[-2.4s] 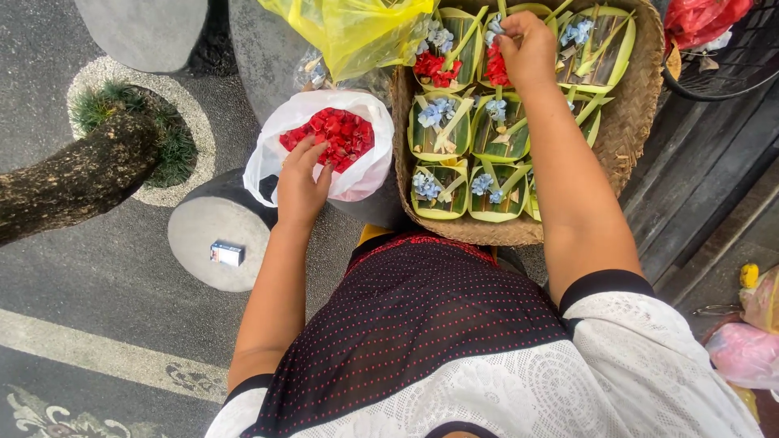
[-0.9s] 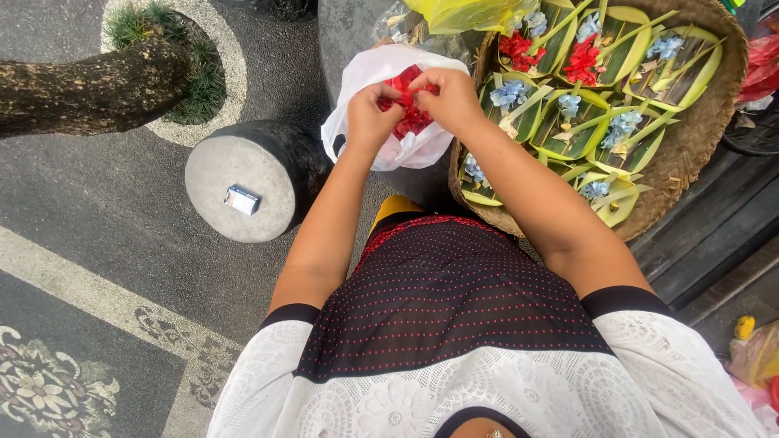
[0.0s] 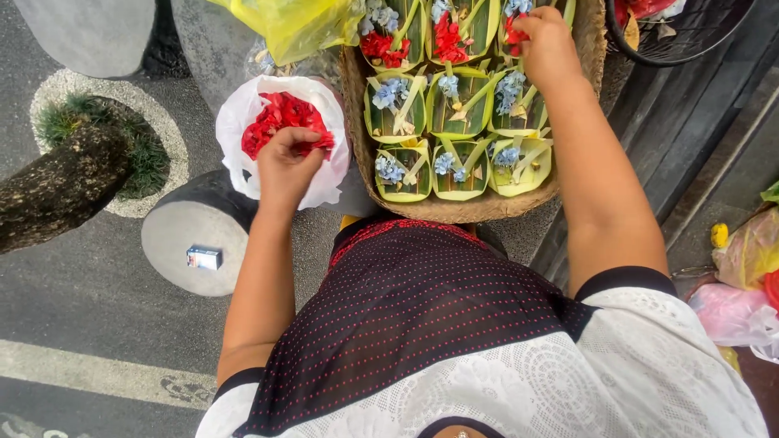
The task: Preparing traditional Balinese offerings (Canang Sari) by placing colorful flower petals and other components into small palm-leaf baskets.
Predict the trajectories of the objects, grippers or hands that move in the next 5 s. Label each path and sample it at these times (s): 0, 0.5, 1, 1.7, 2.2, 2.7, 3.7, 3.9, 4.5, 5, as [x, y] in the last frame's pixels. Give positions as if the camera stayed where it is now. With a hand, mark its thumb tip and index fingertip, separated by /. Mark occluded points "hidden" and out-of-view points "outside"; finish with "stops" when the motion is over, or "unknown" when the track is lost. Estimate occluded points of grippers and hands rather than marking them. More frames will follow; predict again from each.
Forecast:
white plastic bag of red petals: [282, 137] [282, 137] [282, 137] [282, 137] [282, 137] [282, 137] [282, 137] [292, 124] [281, 122] [272, 139]
bunch of red petals: [304, 146] [395, 103] [393, 106] stops
bunch of red petals: hidden hidden hidden [283, 139] [353, 111] [447, 109] stops
bunch of red petals: hidden hidden hidden hidden [279, 136] [283, 130] [396, 103] [511, 99] [515, 112] [515, 112]
left hand: [322, 149]/[317, 138] [388, 122]/[393, 119] [292, 149]/[294, 140] [291, 152]/[275, 125] [288, 139]/[283, 130] [295, 138]/[288, 120] [311, 153]/[296, 130] [343, 175]/[324, 143] [327, 173]/[335, 160] [295, 174]/[287, 155]
right hand: [525, 39]/[516, 26] [518, 50]/[511, 36] [311, 119]/[298, 118] [293, 138]/[278, 136] [352, 115]/[344, 109] [452, 121]/[452, 100] [402, 102]/[391, 92] [515, 101]/[507, 94] [440, 98]/[434, 90] [312, 137]/[298, 127]

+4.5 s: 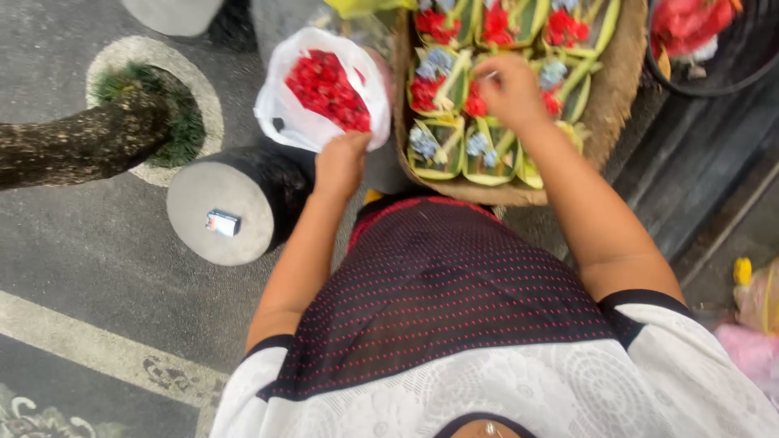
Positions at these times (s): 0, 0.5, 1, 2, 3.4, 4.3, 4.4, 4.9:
white plastic bag of red petals: [324, 91] [313, 109] [338, 94] [338, 94] [338, 94] [320, 102] [329, 104] [329, 104]
bunch of red petals: hidden hidden [344, 94] [434, 157] [423, 170] stops
bunch of red petals: hidden hidden hidden [333, 91] [480, 161] hidden hidden hidden
bunch of red petals: hidden hidden hidden hidden hidden hidden [331, 104] [357, 93]
left hand: [362, 148]/[371, 136] [331, 145]/[324, 126] [333, 93]/[329, 79] [339, 93]/[338, 78] [363, 125]/[363, 107] [310, 124]/[300, 96] [320, 116]/[304, 77] [320, 112]/[320, 101]
right hand: [481, 81]/[476, 74] [346, 116]/[334, 105] [342, 95]/[330, 84] [439, 158]/[438, 155] [487, 164]/[489, 158] [325, 104]/[320, 98] [338, 102]/[328, 91] [357, 95]/[356, 89]

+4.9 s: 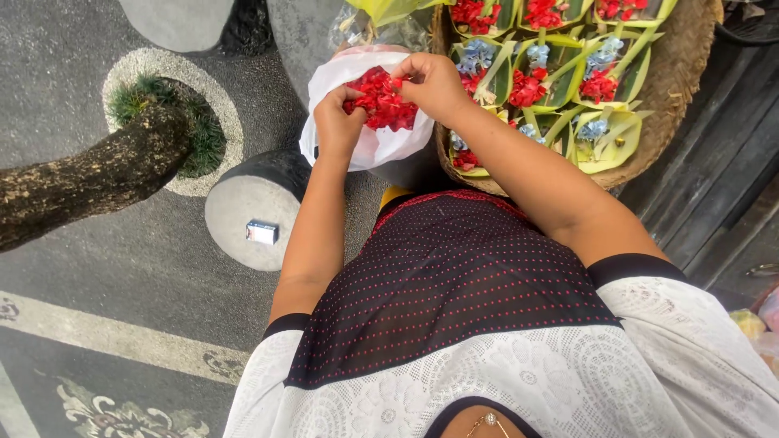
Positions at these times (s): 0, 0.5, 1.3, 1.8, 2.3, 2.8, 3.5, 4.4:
white plastic bag of red petals: [369, 107] [369, 107] [369, 107] [371, 107] [400, 135] [406, 136] outside outside
bunch of red petals: [396, 84] [595, 124] [570, 146] [606, 155] stops
left hand: [359, 108]/[358, 97] [369, 96]/[373, 83] [364, 95]/[366, 76] [331, 133]/[292, 118] [350, 133]/[325, 99] [328, 156]/[286, 101] outside [757, 110]/[763, 75]
right hand: [396, 86]/[395, 80] [592, 125]/[594, 112] [587, 137]/[577, 126] [468, 133]/[453, 118] [435, 144]/[423, 117] [425, 125]/[411, 104] outside outside

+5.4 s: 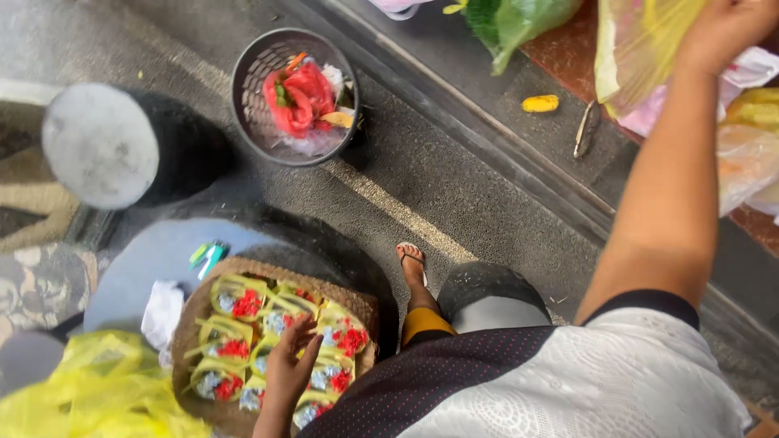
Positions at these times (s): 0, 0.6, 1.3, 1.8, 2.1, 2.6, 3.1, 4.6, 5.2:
yellow plastic bag of purple petals: [645, 51] [322, 351] outside outside outside [288, 435] outside [277, 437] outside
bunch of purple petals: hidden hidden hidden hidden hidden hidden outside [215, 386] [215, 386]
left hand: [320, 338]/[309, 315] [316, 429]/[289, 396] outside outside outside outside [268, 437]/[255, 437] outside outside
right hand: outside [367, 380]/[362, 371] outside outside outside [279, 424]/[271, 430] [259, 428]/[254, 432] [239, 423]/[237, 430] [269, 432]/[265, 436]

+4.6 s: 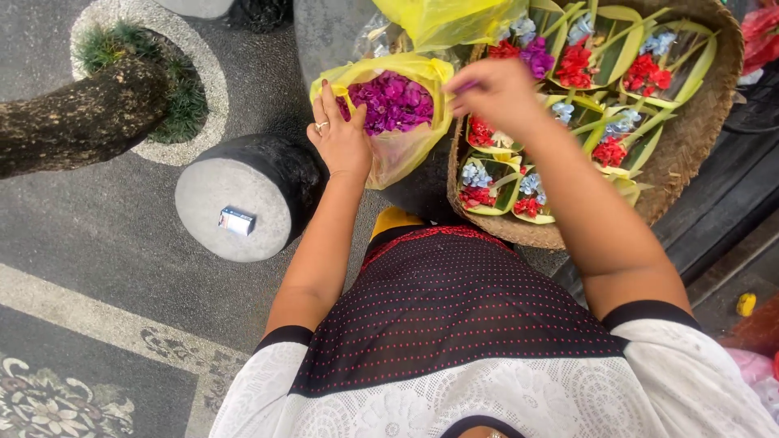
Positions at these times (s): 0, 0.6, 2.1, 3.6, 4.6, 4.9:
yellow plastic bag of purple petals: [389, 116] [371, 122] [400, 113] [406, 129] stops
bunch of purple petals: hidden [375, 94] [591, 59] stops
left hand: [360, 126]/[363, 104] [341, 159]/[321, 142] [366, 170]/[297, 127] [352, 172]/[303, 132] [355, 172]/[310, 137] [352, 179]/[309, 141]
right hand: [458, 87]/[446, 83] [389, 97]/[378, 88] [495, 79]/[484, 76] [635, 85]/[635, 78] [678, 66]/[671, 58] [676, 59]/[677, 55]

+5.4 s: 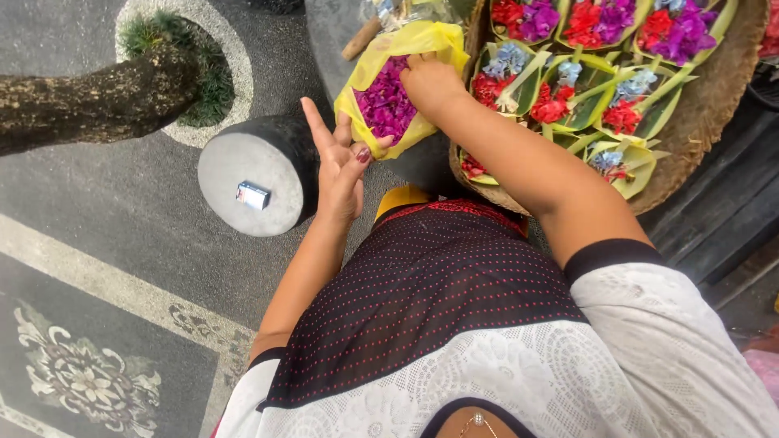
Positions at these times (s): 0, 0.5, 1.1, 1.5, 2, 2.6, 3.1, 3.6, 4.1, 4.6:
yellow plastic bag of purple petals: [397, 90] [395, 94] [406, 93] [410, 90] [400, 88] [407, 96] [419, 92] [411, 83] [393, 88] [404, 98]
bunch of purple petals: hidden [401, 83] [509, 88] [515, 92] stops
bunch of purple petals: hidden hidden hidden hidden [412, 86] [478, 99] [573, 113] [585, 111] stops
bunch of purple petals: hidden hidden hidden hidden hidden hidden hidden hidden [404, 84] [501, 113]
left hand: [366, 149]/[304, 100] [362, 156]/[312, 104] [368, 151]/[315, 98] [368, 149]/[315, 96] [378, 161]/[317, 99] [378, 158]/[321, 94] [381, 148]/[324, 88] [378, 148]/[319, 84] [363, 155]/[314, 92] [364, 149]/[310, 89]
right hand: [416, 90]/[407, 81] [410, 85]/[403, 75] [521, 95]/[514, 86] [537, 89]/[523, 80] [422, 87]/[408, 82] [483, 98]/[476, 87] [590, 114]/[576, 96] [464, 92]/[456, 83] [410, 92]/[399, 81] [496, 120]/[492, 105]

